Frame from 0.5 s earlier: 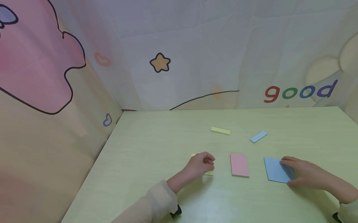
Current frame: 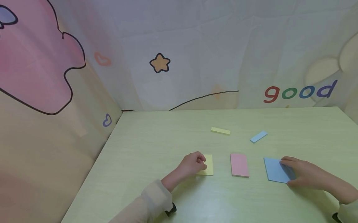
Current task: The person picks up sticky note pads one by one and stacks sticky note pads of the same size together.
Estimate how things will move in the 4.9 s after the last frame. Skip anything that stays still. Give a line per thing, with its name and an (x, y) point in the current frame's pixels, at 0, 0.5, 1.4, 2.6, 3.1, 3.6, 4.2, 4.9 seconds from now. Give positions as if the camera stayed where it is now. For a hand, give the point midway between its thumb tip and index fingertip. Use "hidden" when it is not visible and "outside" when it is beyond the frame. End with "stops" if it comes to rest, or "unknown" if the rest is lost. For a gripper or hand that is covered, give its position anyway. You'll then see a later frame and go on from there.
large blue square sticky note pad: (279, 170) (279, 170) (279, 171) (281, 170) (281, 168) (277, 164) (270, 163) (261, 161)
left hand: (205, 161) (200, 163) (194, 165) stops
right hand: (277, 170) (278, 170) (278, 170) (279, 171) (279, 168) (276, 165) (270, 163) (262, 163)

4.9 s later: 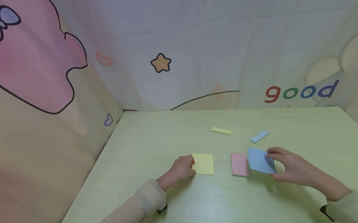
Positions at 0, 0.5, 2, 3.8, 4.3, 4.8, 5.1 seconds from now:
large blue square sticky note pad: (262, 161) (255, 161) (234, 165) (219, 169) (217, 169) (214, 170) (213, 170)
right hand: (263, 163) (256, 163) (238, 166) (223, 166) (220, 167) (215, 165) (213, 165)

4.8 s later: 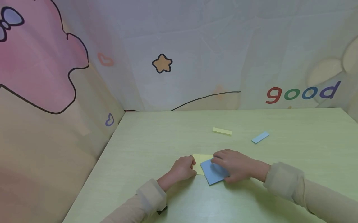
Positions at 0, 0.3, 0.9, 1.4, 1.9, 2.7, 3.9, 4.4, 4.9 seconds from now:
large blue square sticky note pad: (215, 170) (214, 170) (210, 171) (208, 171) (208, 170) (208, 170) (208, 169) (206, 167) (204, 165)
right hand: (216, 166) (214, 165) (211, 166) (210, 166) (209, 166) (212, 161) (217, 163) (214, 161) (213, 159)

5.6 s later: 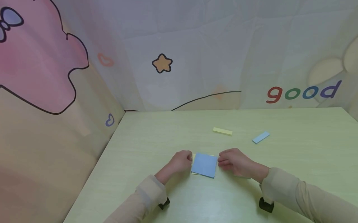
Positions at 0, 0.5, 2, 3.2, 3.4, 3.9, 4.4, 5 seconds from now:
left hand: (189, 159) (188, 157) (193, 158) (191, 159) (191, 160) (192, 164) (193, 163) (199, 162)
right hand: (218, 152) (215, 151) (213, 152) (216, 153) (218, 154) (223, 158) (229, 157) (240, 145)

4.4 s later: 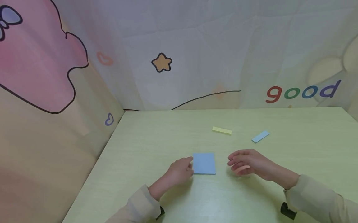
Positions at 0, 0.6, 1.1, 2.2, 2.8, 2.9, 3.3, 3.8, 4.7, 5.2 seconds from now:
left hand: (193, 163) (198, 161) (200, 161) (200, 166) stops
right hand: (228, 156) (240, 145) (248, 138) (259, 131) (259, 133) (259, 133) (258, 134) (257, 136) (259, 137) (261, 137)

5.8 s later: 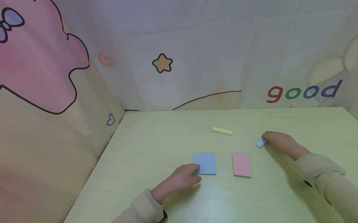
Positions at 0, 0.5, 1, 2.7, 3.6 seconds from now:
narrow blue sticky note pad: (263, 141) (264, 144) (265, 146) (264, 157) (265, 157)
right hand: (262, 138) (262, 140) (262, 141) (261, 149) (262, 145)

